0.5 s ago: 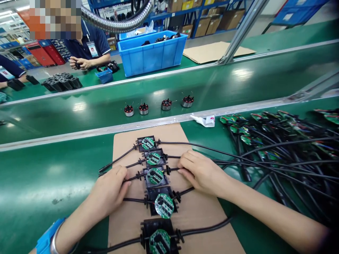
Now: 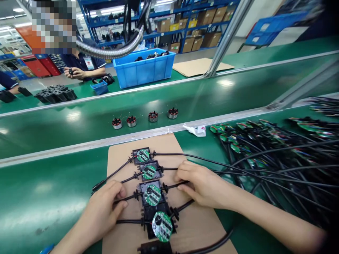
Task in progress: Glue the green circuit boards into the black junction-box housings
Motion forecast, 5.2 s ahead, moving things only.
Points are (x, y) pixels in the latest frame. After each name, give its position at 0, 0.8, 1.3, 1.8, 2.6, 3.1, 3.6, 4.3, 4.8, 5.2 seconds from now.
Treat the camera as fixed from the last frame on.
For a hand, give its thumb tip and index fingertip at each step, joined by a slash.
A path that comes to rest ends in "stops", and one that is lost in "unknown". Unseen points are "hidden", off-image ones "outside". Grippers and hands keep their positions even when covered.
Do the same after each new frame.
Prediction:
white glue tube: (197, 131) (160, 147) (152, 156) (152, 155) (156, 149) (152, 146) (151, 152) (149, 154) (152, 154) (155, 157)
left hand: (121, 201)/(121, 202) (167, 161)/(163, 164) (159, 164)/(153, 162) (159, 167)/(154, 161) (161, 162)/(165, 164) (143, 184)/(147, 171) (136, 178)/(141, 168) stops
right hand: (183, 182)/(180, 183) (155, 158)/(163, 153) (155, 164)/(157, 164) (154, 166)/(158, 163) (156, 156)/(156, 156) (140, 148)/(145, 149) (137, 153)/(143, 154) (137, 154)/(143, 156) (139, 154)/(145, 156) (142, 157)/(148, 159)

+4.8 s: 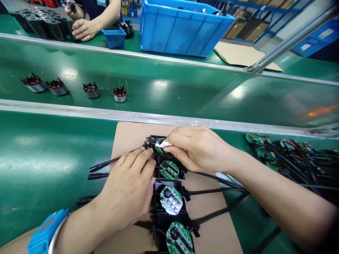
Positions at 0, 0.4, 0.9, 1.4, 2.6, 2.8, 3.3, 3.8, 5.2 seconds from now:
white glue tube: (165, 144) (170, 149) (175, 146) (186, 147) (187, 168) (185, 163) (193, 169) (212, 182) (169, 201)
left hand: (152, 176)/(156, 163) (153, 176)/(157, 162) (152, 176)/(157, 164) (156, 194)/(168, 178) (157, 202)/(171, 181) (157, 202)/(172, 181) (156, 203)/(170, 181) (161, 193)/(168, 183) (169, 204)/(168, 207)
right hand: (167, 146)/(173, 151) (171, 152)/(176, 156) (177, 148)/(183, 154) (182, 152)/(188, 157) (186, 171)/(197, 179) (183, 168)/(192, 174) (191, 173)/(196, 178) (212, 189)/(208, 184) (175, 211)/(179, 210)

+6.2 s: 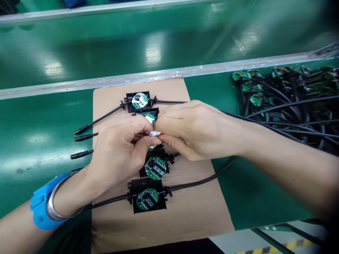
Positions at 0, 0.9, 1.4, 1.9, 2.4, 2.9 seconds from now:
white glue tube: (150, 149) (152, 162) (143, 169) (154, 172) (165, 171) (156, 165)
left hand: (155, 135)/(154, 137) (156, 172)/(149, 157) (142, 168)/(141, 172) (152, 170)/(150, 177) (161, 169)/(161, 176) (154, 161)/(154, 171)

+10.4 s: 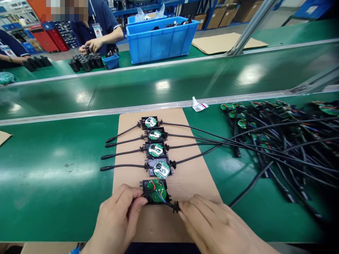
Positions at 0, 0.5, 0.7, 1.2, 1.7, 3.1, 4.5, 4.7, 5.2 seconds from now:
green circuit board with cables: (156, 190) (155, 188) (152, 188) (151, 185) (151, 186) (155, 187) (157, 190) (158, 196) (158, 196)
left hand: (138, 199)/(141, 198) (144, 190)/(147, 191) (143, 190)/(146, 192) (137, 184)/(141, 187) (131, 190)/(139, 190) (148, 205)/(157, 199) (154, 206)/(166, 190) (140, 170)/(146, 164) (145, 169)/(148, 171)
right hand: (193, 215)/(184, 220) (185, 211)/(173, 207) (171, 205)/(157, 188) (171, 207)/(154, 184) (171, 208)/(154, 186) (173, 190)/(175, 203) (180, 191)/(175, 199) (184, 164)/(177, 162) (186, 177)/(188, 188)

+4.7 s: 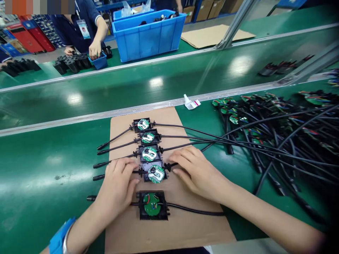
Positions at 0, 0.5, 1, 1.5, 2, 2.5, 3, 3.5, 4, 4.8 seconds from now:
left hand: (134, 178)/(139, 171) (138, 178)/(142, 178) (137, 174)/(142, 175) (136, 170)/(137, 181) (135, 170)/(135, 174) (136, 183)/(148, 170) (148, 184)/(157, 180) (148, 188)/(161, 174) (149, 190)/(163, 172) (130, 158)/(135, 156)
right hand: (178, 168)/(171, 166) (180, 183)/(183, 193) (168, 182)/(159, 178) (164, 184)/(156, 176) (164, 185)/(156, 176) (173, 185)/(160, 175) (169, 171)/(172, 180) (175, 172)/(172, 177) (170, 167)/(165, 174) (176, 159)/(170, 164)

